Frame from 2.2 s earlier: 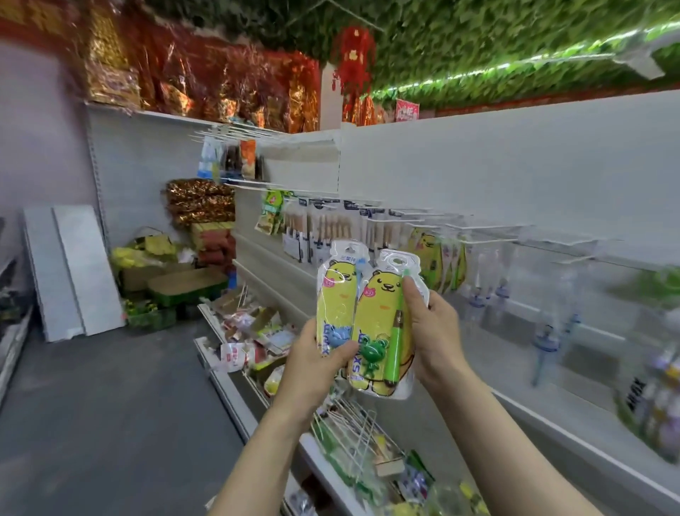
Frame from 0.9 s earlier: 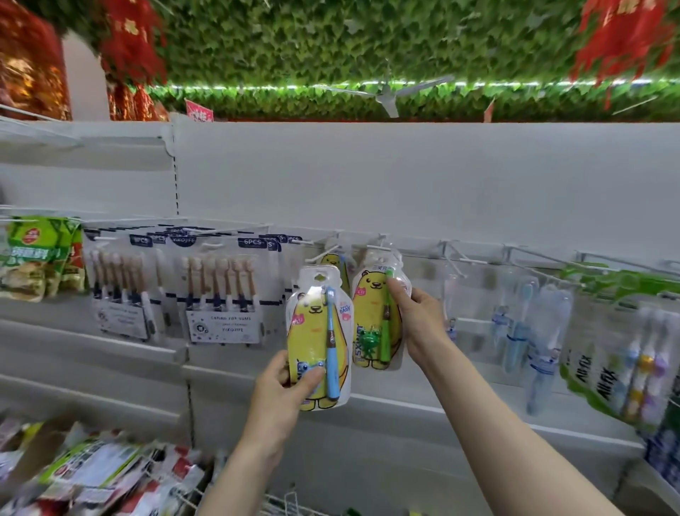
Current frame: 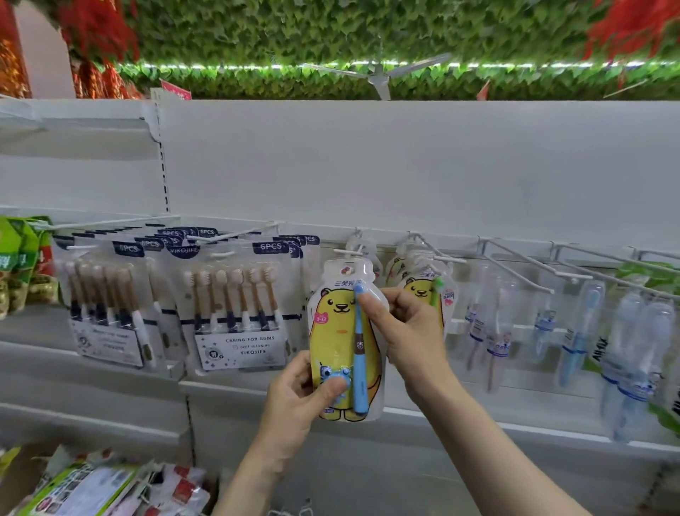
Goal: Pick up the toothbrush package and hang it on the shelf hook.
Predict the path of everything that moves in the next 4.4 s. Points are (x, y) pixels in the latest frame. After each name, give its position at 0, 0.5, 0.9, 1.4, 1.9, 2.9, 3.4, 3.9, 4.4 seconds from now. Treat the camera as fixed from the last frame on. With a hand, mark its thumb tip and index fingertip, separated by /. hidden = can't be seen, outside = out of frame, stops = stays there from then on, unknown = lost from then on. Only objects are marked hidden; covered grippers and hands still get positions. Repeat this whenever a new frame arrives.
yellow bear pack with blue toothbrush: (346, 340) (343, 336) (349, 307) (349, 293) (351, 287) stops
left hand: (348, 381)/(338, 361) (346, 377)/(339, 355) (347, 333)/(344, 330) (346, 317)/(343, 315) (347, 378)/(325, 375) outside outside outside outside
right hand: (361, 297)/(362, 300) (361, 300)/(362, 299) (363, 276)/(366, 277) (365, 268)/(369, 267) (365, 377)/(373, 377) unknown

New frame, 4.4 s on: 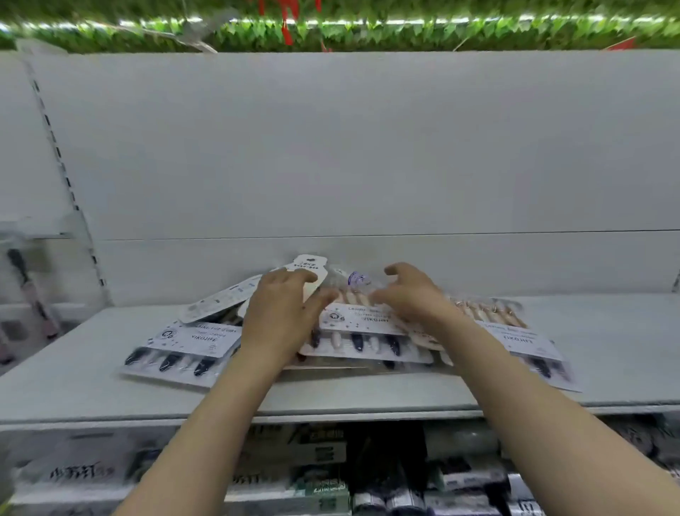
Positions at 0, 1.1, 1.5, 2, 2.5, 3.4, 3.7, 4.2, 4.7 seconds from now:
yellow bear pack with blue toothbrush: (297, 279) (256, 254) (204, 317) outside outside outside outside outside outside
toothbrush in clear tube: (356, 280) (365, 260) (325, 314) outside outside outside outside outside outside
left hand: (333, 289)/(313, 277) (247, 264)/(245, 262) (183, 345)/(178, 330) outside unknown
right hand: (368, 294)/(385, 269) (375, 249)/(349, 236) (307, 312)/(313, 298) outside outside outside outside outside outside

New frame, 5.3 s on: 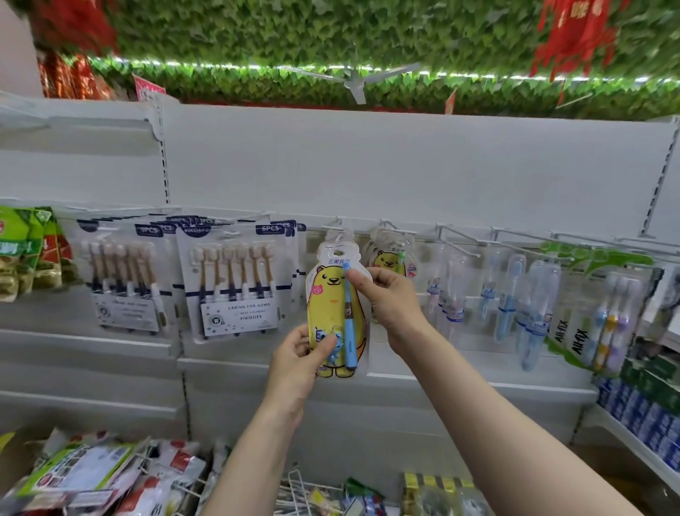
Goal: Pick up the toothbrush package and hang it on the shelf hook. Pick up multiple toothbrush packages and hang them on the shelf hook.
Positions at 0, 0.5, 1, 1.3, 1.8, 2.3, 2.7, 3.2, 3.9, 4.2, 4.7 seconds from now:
yellow bear pack with blue toothbrush: (338, 312) (328, 297) (332, 277) (332, 275) (330, 277) (330, 277) hidden hidden hidden hidden hidden
left hand: (336, 338)/(329, 329) (325, 322)/(318, 311) (326, 302)/(321, 297) (326, 297)/(320, 293) (334, 363)/(312, 359) (535, 398)/(517, 365) outside outside outside outside outside
right hand: (347, 271)/(350, 276) (340, 263)/(341, 268) (341, 257)/(343, 262) (341, 254)/(344, 260) (360, 339)/(364, 342) (619, 409)/(607, 380) outside unknown

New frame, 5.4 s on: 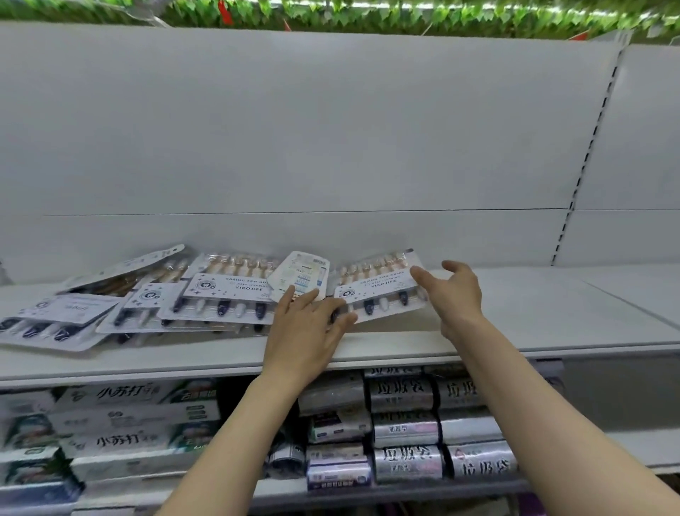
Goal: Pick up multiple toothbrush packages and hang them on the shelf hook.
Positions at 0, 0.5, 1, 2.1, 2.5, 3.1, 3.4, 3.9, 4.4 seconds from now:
white six-pack of toothbrushes: (380, 285) (393, 264) (401, 257) (446, 267) (471, 273) (199, 335) outside outside outside
yellow bear pack with blue toothbrush: (300, 276) (300, 276) (315, 285) (352, 257) (340, 269) (3, 423) outside hidden hidden
left hand: (352, 311)/(346, 304) (331, 301)/(295, 273) (316, 296)/(307, 286) (369, 290)/(361, 275) (385, 285)/(346, 271) outside unknown
right hand: (412, 265)/(441, 262) (419, 281)/(426, 275) (428, 277)/(439, 267) (472, 291)/(488, 280) (499, 309)/(511, 294) (212, 415)/(226, 388) outside outside outside

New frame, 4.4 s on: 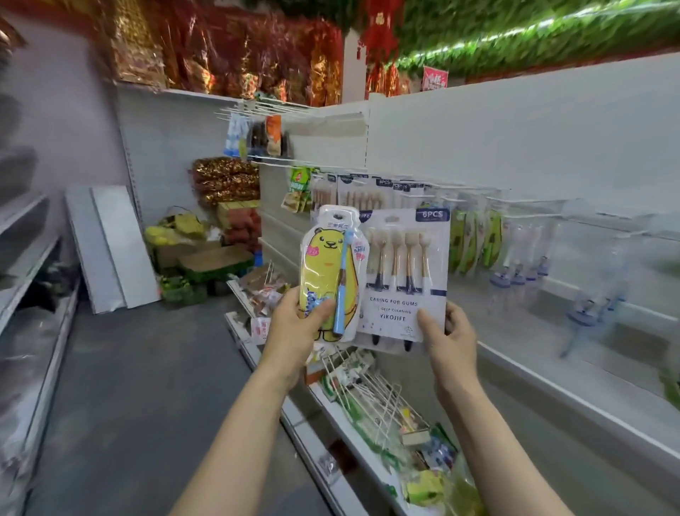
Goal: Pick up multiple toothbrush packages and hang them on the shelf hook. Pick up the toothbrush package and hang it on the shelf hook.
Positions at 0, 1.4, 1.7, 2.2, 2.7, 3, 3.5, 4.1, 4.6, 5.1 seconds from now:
white six-pack of toothbrushes: (402, 279) (397, 226) (400, 224) (381, 221) (381, 221) (381, 221) (381, 221) (381, 221) (381, 221) hidden
yellow bear pack with blue toothbrush: (333, 276) (311, 206) (315, 212) (355, 230) (379, 231) (385, 229) (404, 227) (406, 225) (406, 225) hidden
left hand: (333, 300)/(328, 288) (305, 221)/(308, 214) (308, 228)/(311, 220) (348, 249)/(353, 240) (370, 249)/(373, 246) (375, 245)/(379, 242) (398, 244)/(398, 242) (408, 278)/(403, 281) (577, 415)/(594, 379) unknown
right hand: (422, 311)/(429, 300) (367, 236)/(377, 234) (366, 236)/(380, 238) (365, 208)/(371, 211) (390, 205)/(396, 208) (395, 204)/(401, 207) (411, 207)/(418, 209) (417, 263)/(438, 270) outside unknown

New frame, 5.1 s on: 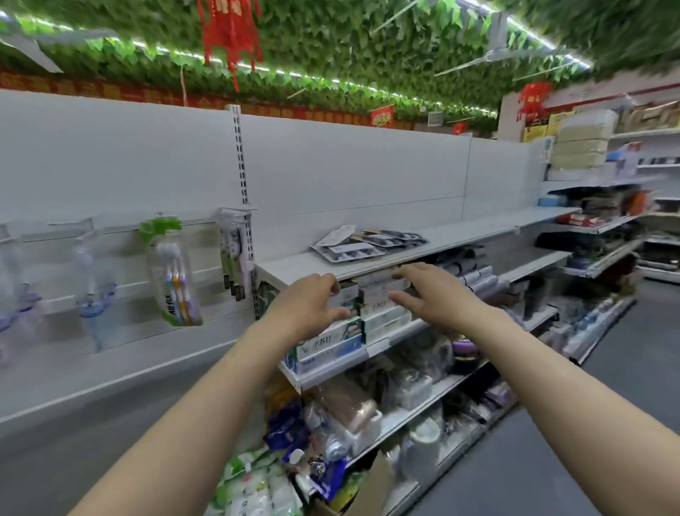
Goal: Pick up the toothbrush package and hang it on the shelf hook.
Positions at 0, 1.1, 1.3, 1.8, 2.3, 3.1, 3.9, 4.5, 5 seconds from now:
white six-pack of toothbrushes: (402, 237) (402, 237) (401, 236) (410, 231) (432, 222) (452, 223) (426, 206) (259, 270) outside
white six-pack of toothbrushes: hidden (372, 240) (372, 240) (372, 240) (393, 240) (402, 223) (356, 238) (164, 347) outside
left hand: (351, 311)/(338, 289) (413, 234)/(398, 232) (415, 234)/(398, 232) (407, 231)/(388, 235) (410, 234)/(394, 237) (421, 228)/(397, 213) (386, 253)/(373, 249) (226, 400)/(188, 397) unknown
right hand: (387, 292)/(392, 275) (424, 230)/(425, 226) (418, 228)/(419, 227) (426, 228)/(430, 232) (450, 222)/(446, 221) (469, 227)/(468, 226) (440, 226)/(445, 221) (309, 292)/(306, 277) outside

